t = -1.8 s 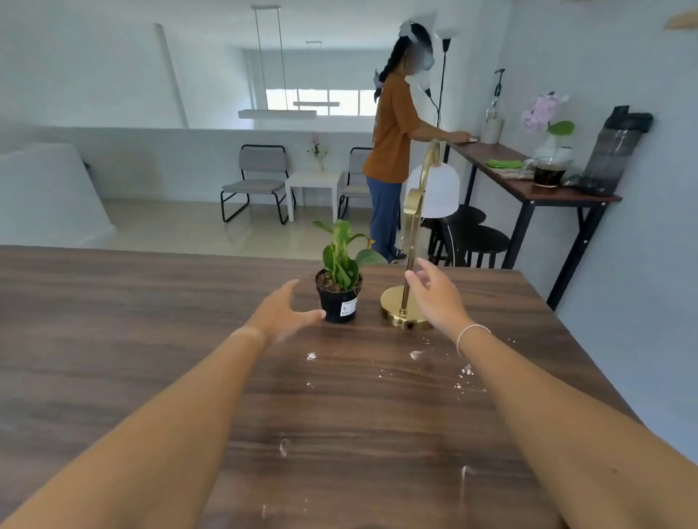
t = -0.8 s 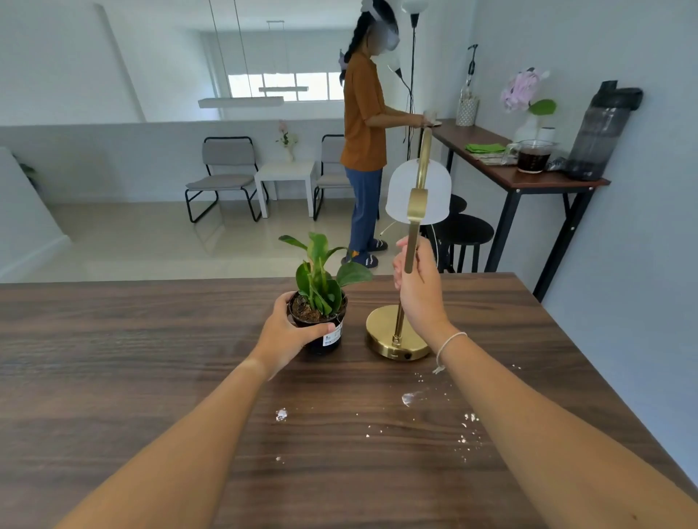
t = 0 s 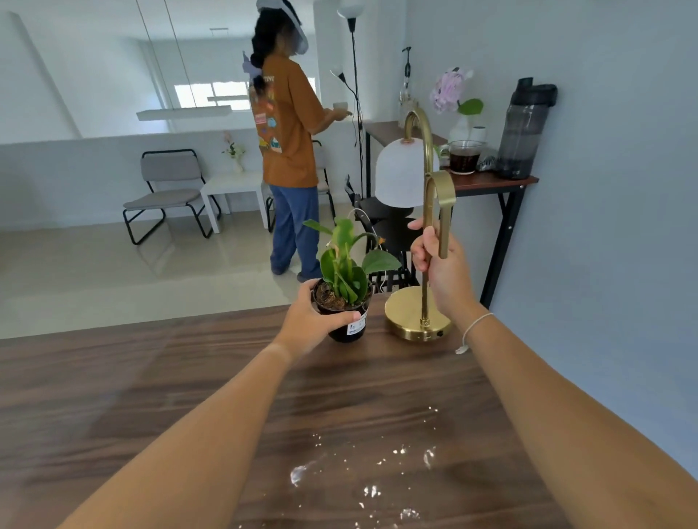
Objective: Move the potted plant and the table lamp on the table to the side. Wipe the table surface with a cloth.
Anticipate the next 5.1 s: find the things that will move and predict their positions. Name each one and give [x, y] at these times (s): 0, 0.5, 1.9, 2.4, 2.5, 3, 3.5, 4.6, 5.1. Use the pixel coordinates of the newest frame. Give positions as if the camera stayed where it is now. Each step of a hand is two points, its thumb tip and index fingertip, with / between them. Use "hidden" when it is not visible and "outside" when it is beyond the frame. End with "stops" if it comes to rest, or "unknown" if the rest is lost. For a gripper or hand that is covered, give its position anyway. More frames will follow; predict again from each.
small green plant in black pot: [342, 296] [356, 299] [347, 307] stops
gold table lamp with white shade: [428, 231] [448, 236] [437, 254] stops
dark gray folded cloth: hidden hidden outside outside outside outside [379, 514] outside outside
left hand: [359, 317]/[330, 283] [374, 320]/[343, 288] outside outside outside outside outside [73, 507]/[111, 462] [73, 508]/[108, 460]
right hand: [428, 227]/[408, 228] [446, 233]/[428, 234] outside outside outside/[498, 507] outside/[354, 459] [322, 513]/[324, 439] outside outside

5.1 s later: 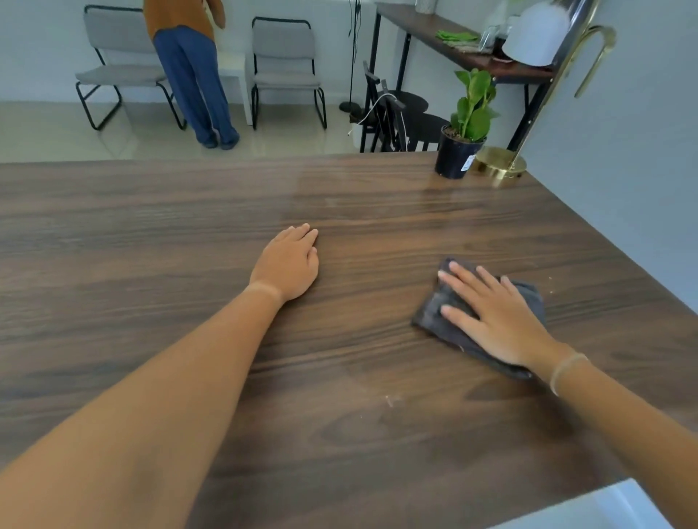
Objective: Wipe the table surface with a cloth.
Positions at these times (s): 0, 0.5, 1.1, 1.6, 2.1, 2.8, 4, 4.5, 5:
dark gray folded cloth: [480, 316] [497, 334] [470, 322] [533, 304] [518, 262] [379, 243] [353, 314] [410, 302] [562, 309]
left hand: [312, 248]/[313, 229] [320, 272]/[317, 248] [340, 295]/[335, 264] [438, 278]/[435, 250] [435, 250]/[428, 227] [334, 244]/[327, 222] [295, 248]/[293, 227] [368, 289]/[357, 262] [446, 325]/[426, 291]
right hand: [443, 304]/[437, 266] [468, 334]/[470, 291] [443, 337]/[451, 296] [527, 291]/[538, 264] [534, 235]/[535, 215] [387, 225]/[391, 198] [346, 312]/[332, 268] [436, 320]/[429, 278] [639, 317]/[628, 283]

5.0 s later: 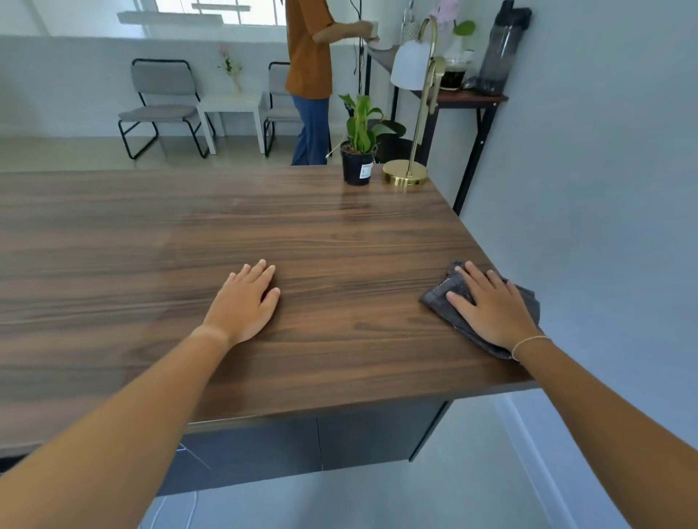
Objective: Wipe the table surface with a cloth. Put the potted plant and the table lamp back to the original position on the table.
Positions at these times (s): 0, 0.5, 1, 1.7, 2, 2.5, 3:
small green plant in black pot: [358, 153] [358, 153] [358, 153] [358, 153] [358, 153] [358, 150] [330, 155]
gold table lamp with white shade: [422, 107] [422, 107] [422, 107] [422, 107] [422, 107] [424, 98] [403, 104]
dark gray folded cloth: [481, 310] [503, 330] [512, 330] [493, 377] [493, 377] hidden hidden
left hand: [274, 288]/[271, 264] [277, 294]/[272, 269] [278, 292]/[273, 268] [328, 207]/[317, 189] [352, 190]/[333, 172] [373, 167]/[350, 153] [346, 170]/[319, 157]
right hand: [450, 291]/[458, 265] [465, 308]/[484, 287] [465, 307]/[490, 288] [429, 187]/[447, 174] [409, 170]/[426, 159] [408, 140]/[402, 145] [386, 151]/[381, 155]

